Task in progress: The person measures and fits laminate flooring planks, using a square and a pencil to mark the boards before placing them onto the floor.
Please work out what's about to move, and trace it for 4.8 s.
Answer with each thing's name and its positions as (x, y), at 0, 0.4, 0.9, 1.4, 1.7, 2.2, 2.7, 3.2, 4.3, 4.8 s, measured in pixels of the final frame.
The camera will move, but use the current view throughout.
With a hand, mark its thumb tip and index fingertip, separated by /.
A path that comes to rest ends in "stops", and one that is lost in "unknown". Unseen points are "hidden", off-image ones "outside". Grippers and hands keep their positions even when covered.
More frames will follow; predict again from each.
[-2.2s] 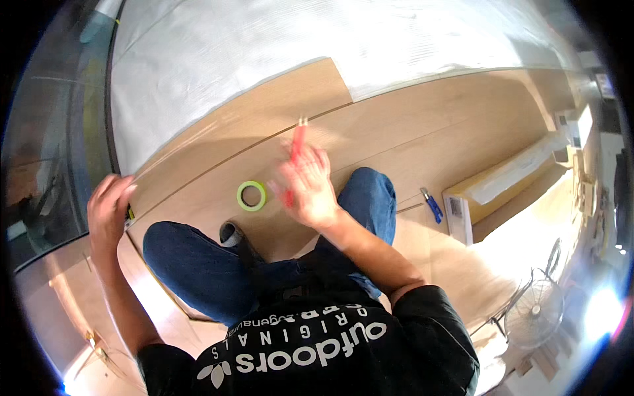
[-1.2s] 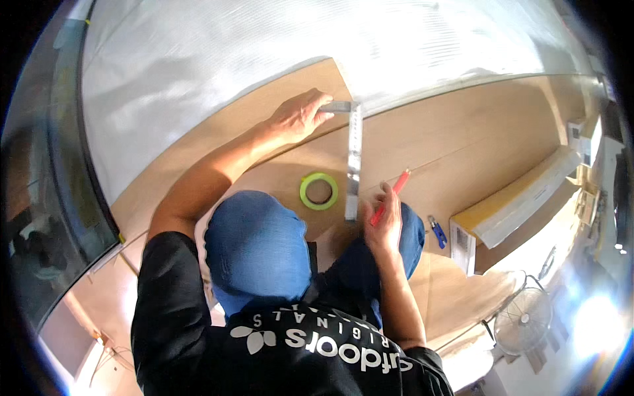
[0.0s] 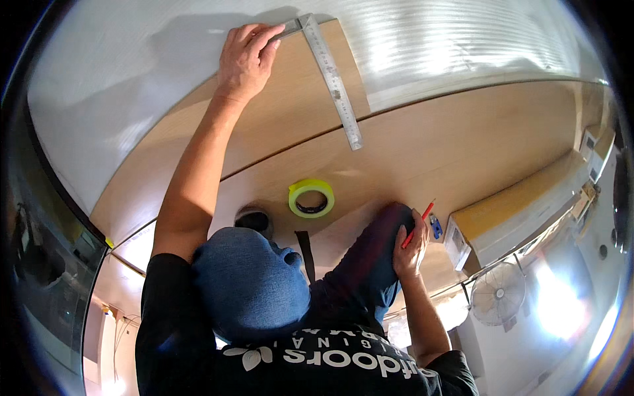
red carpenter pencil: (418, 224) (418, 225) (419, 225) (344, 58) (335, 50) (338, 69) (376, 145) (374, 147) (403, 169) (468, 297)
metal try square: (328, 71) (331, 74) (330, 73) (325, 65) (325, 65) (324, 66) (328, 70) (327, 70) (327, 71) (192, 159)
left hand: (277, 42)/(284, 26) (269, 41)/(284, 32) (270, 41)/(285, 33) (270, 47)/(282, 38) (272, 47)/(284, 39) (272, 48)/(284, 39) (273, 45)/(284, 38) (272, 47)/(284, 38) (276, 44)/(288, 34) (154, 141)/(153, 132)
right hand: (403, 227)/(416, 212) (404, 228)/(415, 212) (406, 229)/(415, 213) (352, 65)/(355, 57) (347, 58)/(347, 53) (350, 75)/(349, 70) (378, 148)/(378, 141) (376, 150)/(376, 143) (405, 169)/(407, 159) (423, 223)/(438, 214)

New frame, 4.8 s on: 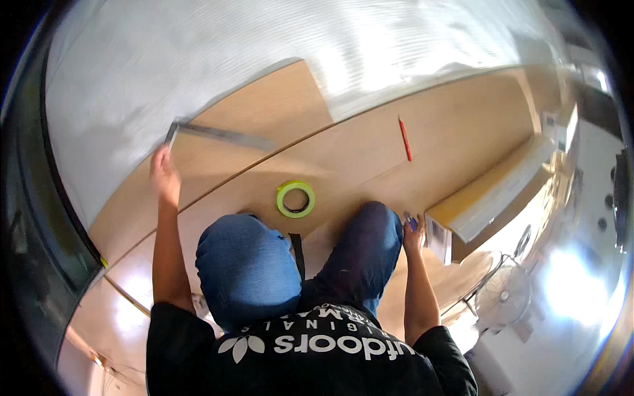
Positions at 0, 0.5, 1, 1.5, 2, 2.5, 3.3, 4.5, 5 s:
metal try square: (210, 133) (209, 287) (222, 349) (239, 357) (254, 363) (254, 363) (254, 363) (254, 363) hidden
long laminate plank: hidden (383, 272) (422, 275) (447, 258) (450, 259) (524, 300) (158, 256) (263, 242) (292, 295)
left hand: (166, 154)/(166, 148) (177, 263)/(176, 261) (213, 334)/(209, 333) (265, 332)/(267, 331) (226, 312)/(224, 310) outside/(390, 382) (168, 325)/(171, 301) (324, 333)/(319, 323) (332, 331)/(331, 325)
right hand: (403, 221)/(416, 212) (395, 241)/(407, 233) (382, 261)/(388, 250) (401, 248)/(403, 250) (467, 261)/(478, 254) unknown

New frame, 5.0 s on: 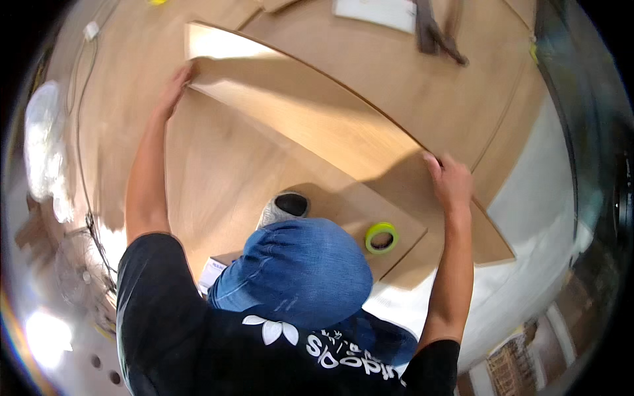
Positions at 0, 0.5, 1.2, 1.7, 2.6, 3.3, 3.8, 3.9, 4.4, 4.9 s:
long laminate plank: (332, 129) (333, 143) (321, 142) (312, 146) (313, 145) (321, 148) (326, 154) (326, 153) (317, 148) (333, 159)
left hand: (186, 68)/(192, 65) (167, 84)/(161, 84) (175, 90)/(171, 88) (165, 102)/(166, 104) (168, 98)/(167, 100) (165, 96)/(164, 99) (162, 94)/(163, 97) (162, 97)/(164, 102) (166, 95)/(167, 100) (159, 96)/(160, 100)
right hand: (425, 157)/(438, 165) (387, 130)/(406, 149) (444, 234)/(443, 234) (441, 236)/(435, 236) (443, 202)/(460, 200) (442, 191)/(456, 184) (439, 190)/(453, 182) (437, 187)/(453, 179) (421, 229)/(434, 237) (421, 225)/(436, 234)

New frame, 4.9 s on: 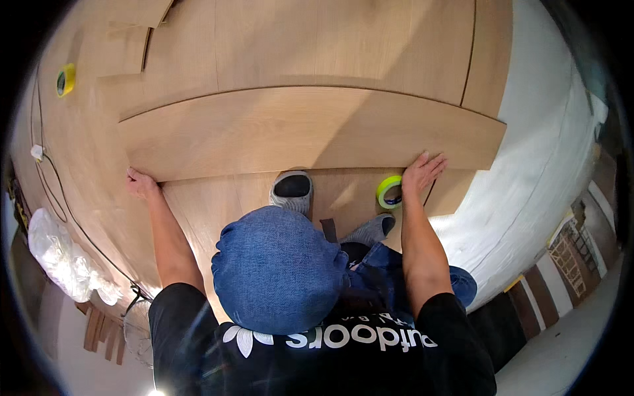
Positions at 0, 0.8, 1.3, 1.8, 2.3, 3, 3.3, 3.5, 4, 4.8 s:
red carpenter pencil: hidden hidden hidden hidden (376, 278) (430, 255) (508, 191) (523, 154) (515, 132) (514, 130)
long laminate plank: (309, 129) (302, 131) (310, 128) (339, 121) (401, 135) (405, 120) (396, 121) (394, 125) (388, 119) (380, 118)
left hand: (130, 167)/(133, 168) (133, 170)/(137, 172) (129, 166)/(133, 166) (124, 153)/(122, 151) (383, 109)/(400, 100) (382, 156)/(414, 132) (384, 161)/(413, 135) (384, 160)/(412, 136) (388, 156)/(412, 137) (389, 154)/(411, 137)
right hand: (425, 153)/(444, 155) (426, 155)/(444, 157) (424, 156)/(442, 157) (419, 163)/(436, 160) (427, 255)/(422, 253) (416, 246)/(421, 245) (494, 173)/(494, 169) (507, 133)/(499, 128) (499, 115)/(493, 112) (497, 112)/(492, 111)

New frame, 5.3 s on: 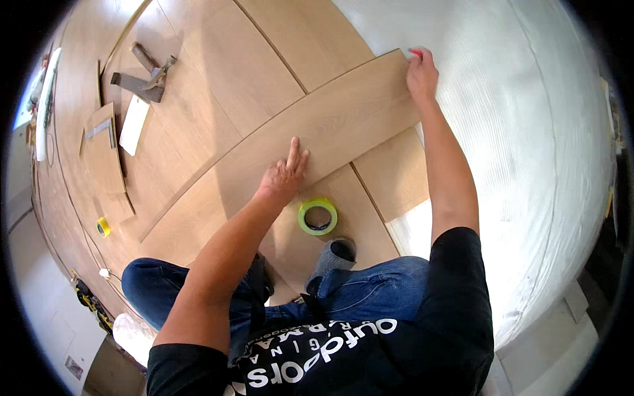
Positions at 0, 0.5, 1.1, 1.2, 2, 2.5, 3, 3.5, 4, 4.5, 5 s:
red carpenter pencil: (416, 53) (411, 78) (244, 162) (222, 172) (314, 113) (363, 101) (250, 40) (296, 70) (253, 69) hidden hidden
long laminate plank: (282, 153) (276, 169) (171, 250) (159, 258) (113, 92) stops
short laminate plank: (91, 148) (91, 148) (91, 148) (91, 148) (91, 148) (91, 148) (118, 140) (103, 116) (52, 148) hidden outside
left hand: (292, 185)/(304, 152) (255, 204)/(262, 174) (162, 307)/(156, 298) (184, 315)/(178, 306) (193, 239)/(194, 231) (125, 191)/(132, 195) (109, 161)/(110, 170) (96, 162)/(102, 169) (45, 187)/(49, 190) unknown
right hand: (411, 52)/(413, 51) (405, 75)/(416, 75) (245, 153)/(253, 144) (223, 164)/(229, 154) (319, 107)/(318, 97) (385, 106)/(389, 95) (309, 61)/(310, 55) (337, 94)/(342, 89) (286, 88)/(291, 79) unknown

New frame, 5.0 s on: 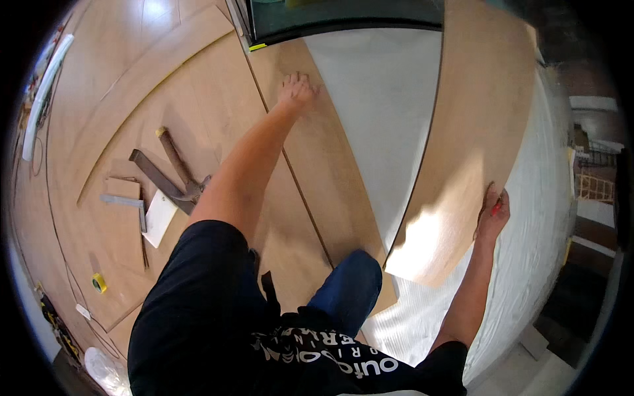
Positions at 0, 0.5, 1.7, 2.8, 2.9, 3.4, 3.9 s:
red carpenter pencil: (496, 207) (420, 141) (405, 133) stops
short laminate plank: (468, 144) (375, 124) (362, 111) (362, 111) stops
left hand: (320, 91)/(307, 82) (306, 113)/(299, 97) (306, 121)/(298, 104) stops
right hand: (492, 187)/(491, 183) (408, 129)/(409, 126) (393, 125)/(395, 125) stops

